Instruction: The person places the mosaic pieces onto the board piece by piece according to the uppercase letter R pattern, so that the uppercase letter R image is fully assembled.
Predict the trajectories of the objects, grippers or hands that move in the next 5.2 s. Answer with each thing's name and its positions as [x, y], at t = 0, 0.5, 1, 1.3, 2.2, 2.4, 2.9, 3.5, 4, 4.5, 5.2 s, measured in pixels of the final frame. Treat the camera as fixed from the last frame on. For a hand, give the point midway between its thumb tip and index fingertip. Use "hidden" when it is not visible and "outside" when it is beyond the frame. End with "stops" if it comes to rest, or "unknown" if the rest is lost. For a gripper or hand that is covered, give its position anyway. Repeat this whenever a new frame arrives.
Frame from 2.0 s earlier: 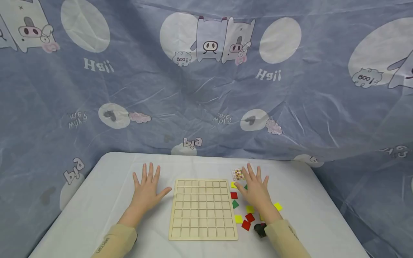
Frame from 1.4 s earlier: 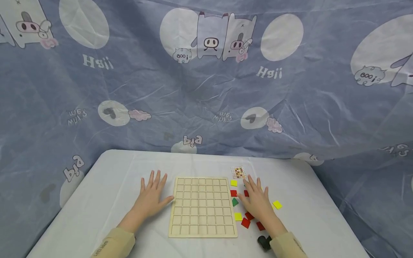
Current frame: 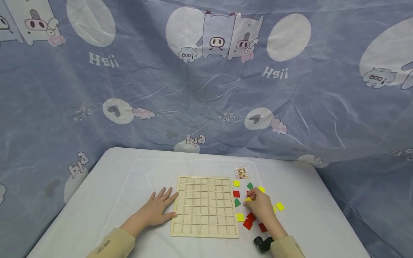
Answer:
yellow square tile: [248, 199] [207, 185] [198, 188] stops
red square tile: [236, 193] [236, 193] [236, 193] [236, 193] [237, 194] [238, 194] [235, 189] [213, 185] [205, 188] stops
right hand: [250, 200] [211, 186] [202, 186] [203, 187] [240, 194] [240, 196] [239, 190] [217, 184] [209, 186] [218, 182] [239, 185]

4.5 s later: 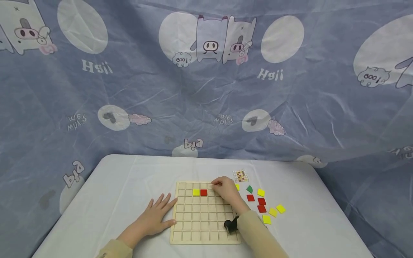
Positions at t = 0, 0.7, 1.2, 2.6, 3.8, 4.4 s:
yellow square tile: [237, 187] [235, 187] [237, 189] [211, 191] stops
right hand: [216, 186] [238, 189] [241, 191] [215, 191] [239, 208] [240, 203]

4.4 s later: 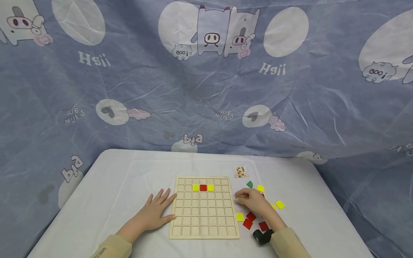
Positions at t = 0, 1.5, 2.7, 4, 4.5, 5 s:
green quarter-circle tile: [237, 199] [218, 188] stops
red square tile: [251, 193] [251, 193] [245, 193] [219, 195] stops
right hand: [240, 200] [227, 184] [249, 194] [224, 195] [239, 190] [251, 198]

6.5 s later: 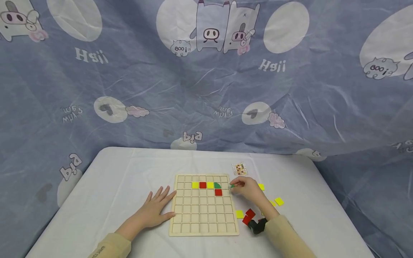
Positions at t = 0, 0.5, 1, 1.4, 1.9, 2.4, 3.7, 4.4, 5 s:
green quarter-circle tile: [232, 186] [218, 199] stops
yellow square tile: [239, 214] [239, 214] [239, 214] [239, 214] [240, 214] [239, 212] [211, 200] stops
right hand: [236, 188] [224, 198] [224, 198] [241, 196] [244, 215] [245, 212] [215, 198] [263, 190] [265, 196]

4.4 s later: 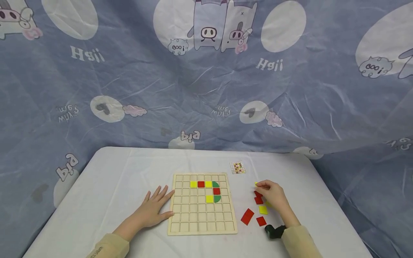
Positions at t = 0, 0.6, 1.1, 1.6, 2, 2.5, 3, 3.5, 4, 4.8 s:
red square tile: [257, 193] [258, 192] [243, 189] [208, 192] [202, 197] stops
yellow square tile: [257, 183] [257, 183] [257, 183] [257, 183] [257, 183] [257, 183] [257, 183] [257, 183] [259, 184] [226, 188]
right hand: [261, 188] [263, 194] [247, 189] [213, 191] [206, 195] [205, 198] [227, 185] [264, 182] [264, 187] [231, 188]

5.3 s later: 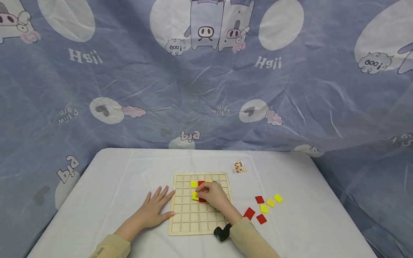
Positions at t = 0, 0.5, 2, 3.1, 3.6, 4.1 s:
red square tile: [259, 199] [259, 199] [258, 198] [221, 188] [197, 188] [193, 191]
right hand: [200, 195] [198, 197] [262, 197] [226, 188] [202, 188] [199, 190]

